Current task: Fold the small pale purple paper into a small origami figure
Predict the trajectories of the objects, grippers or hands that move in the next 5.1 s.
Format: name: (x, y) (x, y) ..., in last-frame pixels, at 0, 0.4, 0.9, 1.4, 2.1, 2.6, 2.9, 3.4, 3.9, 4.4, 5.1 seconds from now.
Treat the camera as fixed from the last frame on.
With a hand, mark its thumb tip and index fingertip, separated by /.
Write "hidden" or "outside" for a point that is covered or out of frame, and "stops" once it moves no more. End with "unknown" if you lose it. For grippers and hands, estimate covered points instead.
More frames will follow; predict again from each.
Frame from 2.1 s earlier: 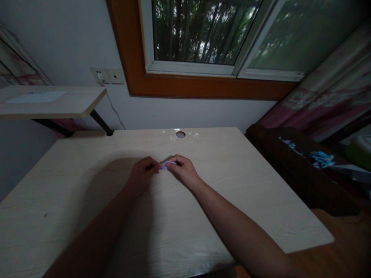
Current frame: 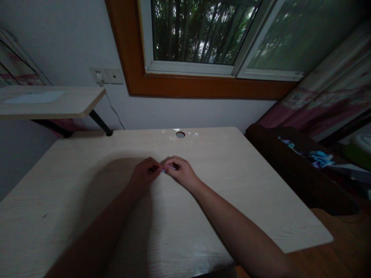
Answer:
right hand: (165, 167)/(164, 169) (165, 165)/(166, 167) (164, 166)/(166, 168) (167, 163)/(168, 164) (166, 164)/(167, 165) (165, 165)/(165, 165) (166, 166)/(165, 166) (167, 165)/(166, 160) (165, 167)/(166, 161) (164, 168)/(165, 167) (166, 167)/(166, 167)

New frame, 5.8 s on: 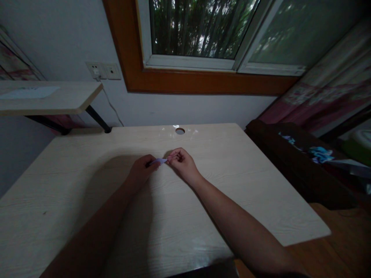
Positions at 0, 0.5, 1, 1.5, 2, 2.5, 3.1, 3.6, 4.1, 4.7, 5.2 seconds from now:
left hand: (159, 163)/(156, 168) (160, 163)/(157, 168) (157, 158)/(157, 161) (160, 162)/(161, 157) (162, 164)/(159, 154) (161, 162)/(158, 154) (160, 161)/(159, 160) (159, 160)/(154, 160) (159, 162)/(156, 153) (157, 159)/(154, 152) (161, 165)/(160, 160)
right hand: (168, 159)/(171, 156) (165, 162)/(165, 156) (169, 157)/(169, 152) (168, 160)/(167, 160) (169, 159)/(167, 157) (166, 162)/(169, 151) (166, 162)/(172, 153) (164, 164)/(167, 158) (166, 164)/(164, 162) (164, 166)/(162, 164) (165, 163)/(164, 161)

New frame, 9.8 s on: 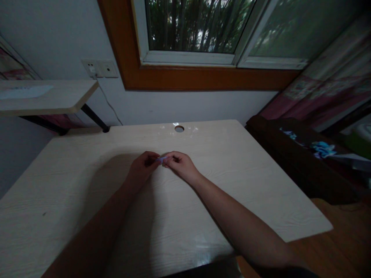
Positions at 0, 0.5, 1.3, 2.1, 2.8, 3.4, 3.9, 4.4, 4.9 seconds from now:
left hand: (161, 162)/(158, 157) (161, 163)/(159, 157) (162, 163)/(159, 156) (161, 163)/(159, 157) (162, 162)/(162, 166) stops

